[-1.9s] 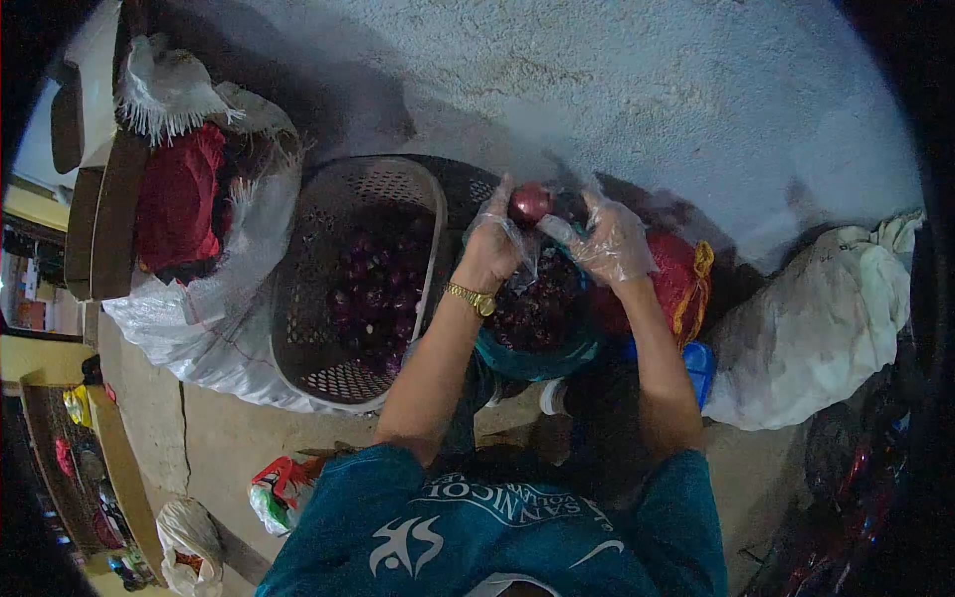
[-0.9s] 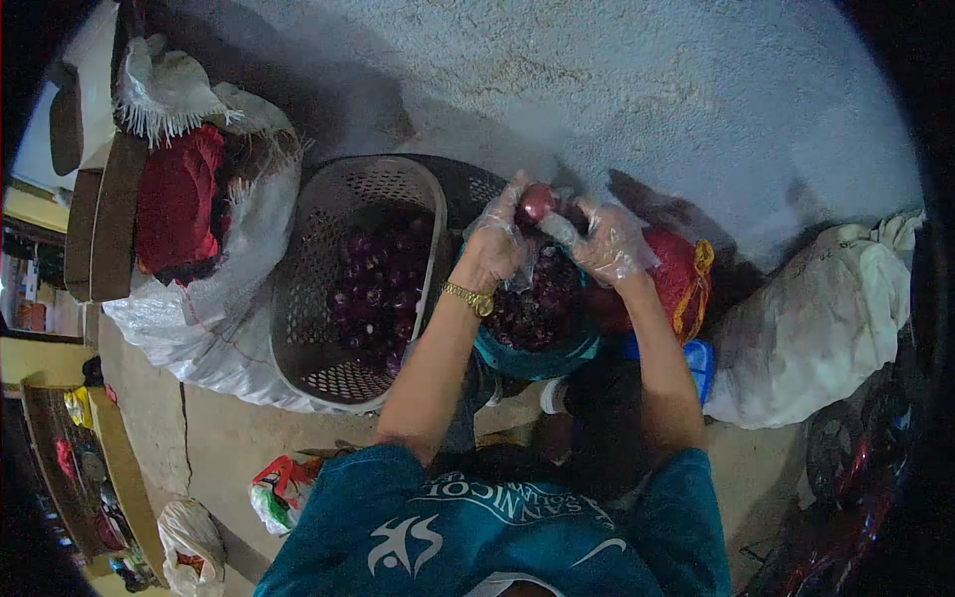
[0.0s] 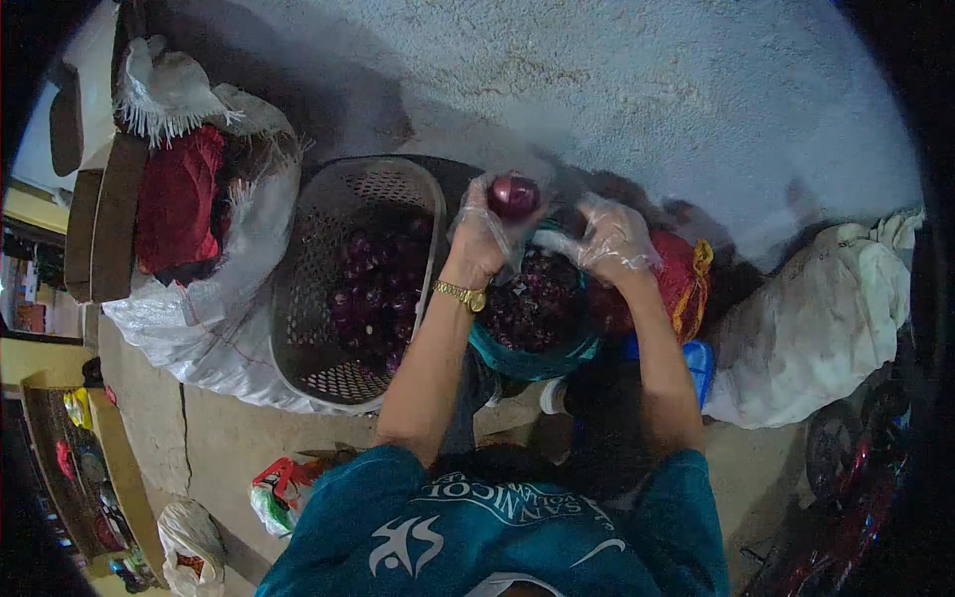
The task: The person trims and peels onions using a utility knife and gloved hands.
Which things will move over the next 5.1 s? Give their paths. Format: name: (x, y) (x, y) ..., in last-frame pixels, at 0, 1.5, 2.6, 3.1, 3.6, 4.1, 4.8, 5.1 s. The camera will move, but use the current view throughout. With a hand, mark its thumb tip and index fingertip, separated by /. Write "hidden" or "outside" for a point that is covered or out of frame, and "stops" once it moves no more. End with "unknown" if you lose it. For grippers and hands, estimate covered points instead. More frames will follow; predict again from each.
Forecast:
red onion: (513, 197) (536, 206) (499, 191) (489, 195) (520, 207) stops
left hand: (485, 172)/(512, 172) (512, 174)/(546, 189) (474, 167)/(499, 166) (464, 176)/(487, 169) (493, 180)/(515, 181) (495, 173)/(523, 184) stops
right hand: (545, 243)/(579, 215) (544, 228)/(565, 213) (546, 248)/(576, 249) (562, 260)/(580, 235) (530, 238)/(574, 216) (530, 239)/(561, 212) (530, 231)/(557, 214) (530, 231)/(554, 217)

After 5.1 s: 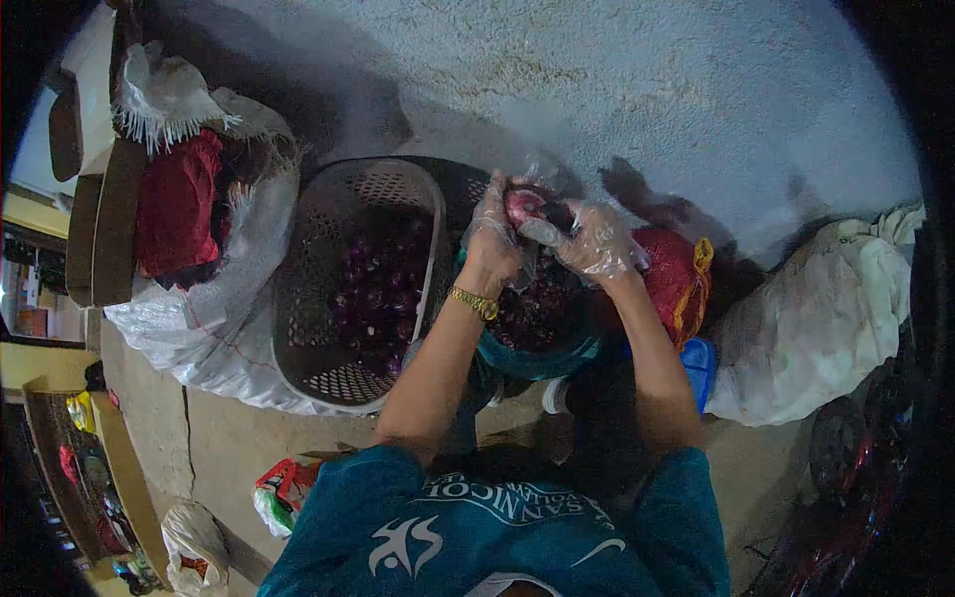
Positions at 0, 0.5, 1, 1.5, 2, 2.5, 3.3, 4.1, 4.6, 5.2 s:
red onion: (525, 206) (527, 206) (526, 207) (530, 210) (487, 190) (486, 191) (530, 210) (522, 205) (489, 196) (493, 195)
utility knife: (560, 213) (561, 212) (564, 216) (567, 228) (565, 246) (568, 244) (566, 217) (558, 239) (573, 258) (572, 216)
left hand: (495, 172)/(524, 182) (496, 173)/(524, 185) (494, 171)/(523, 182) (506, 167)/(533, 184) (453, 167)/(480, 170) (445, 165)/(483, 170) (501, 161)/(542, 193) (487, 162)/(532, 185) (446, 174)/(489, 176) (468, 172)/(499, 166)
right hand: (528, 231)/(553, 217) (531, 230)/(554, 211) (535, 221)/(560, 215) (542, 237)/(556, 230) (551, 265)/(562, 253) (545, 253)/(577, 239) (532, 249)/(562, 205) (532, 250)/(556, 237) (539, 267)/(572, 260) (550, 245)/(586, 230)

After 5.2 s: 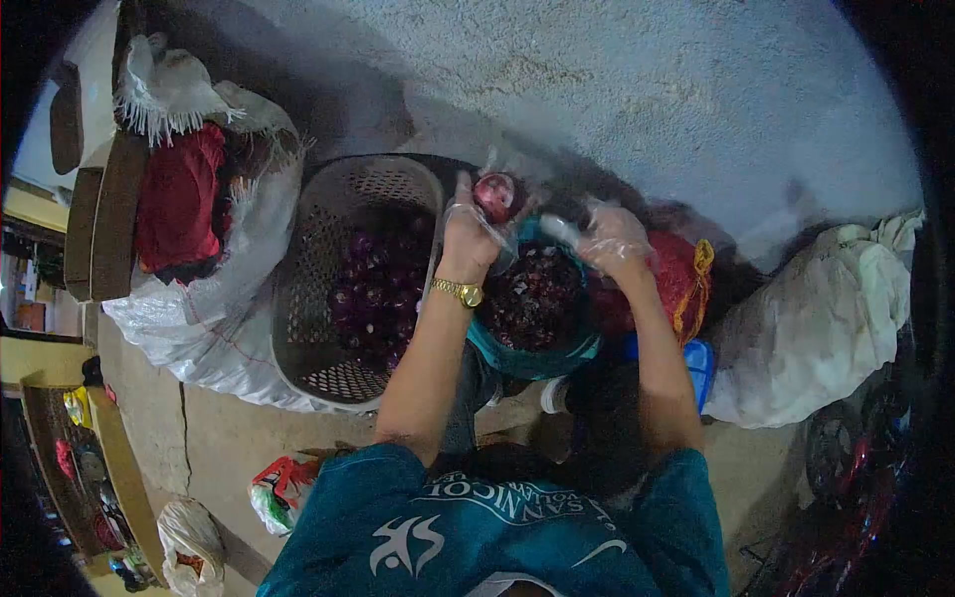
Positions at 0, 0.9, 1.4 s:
red onion: (497, 194) (529, 208) (531, 210)
left hand: (472, 170)/(504, 165) (499, 181)/(531, 187) (493, 177)/(534, 189)
right hand: (553, 245)/(589, 231) (530, 240)/(562, 202) (531, 241)/(557, 205)

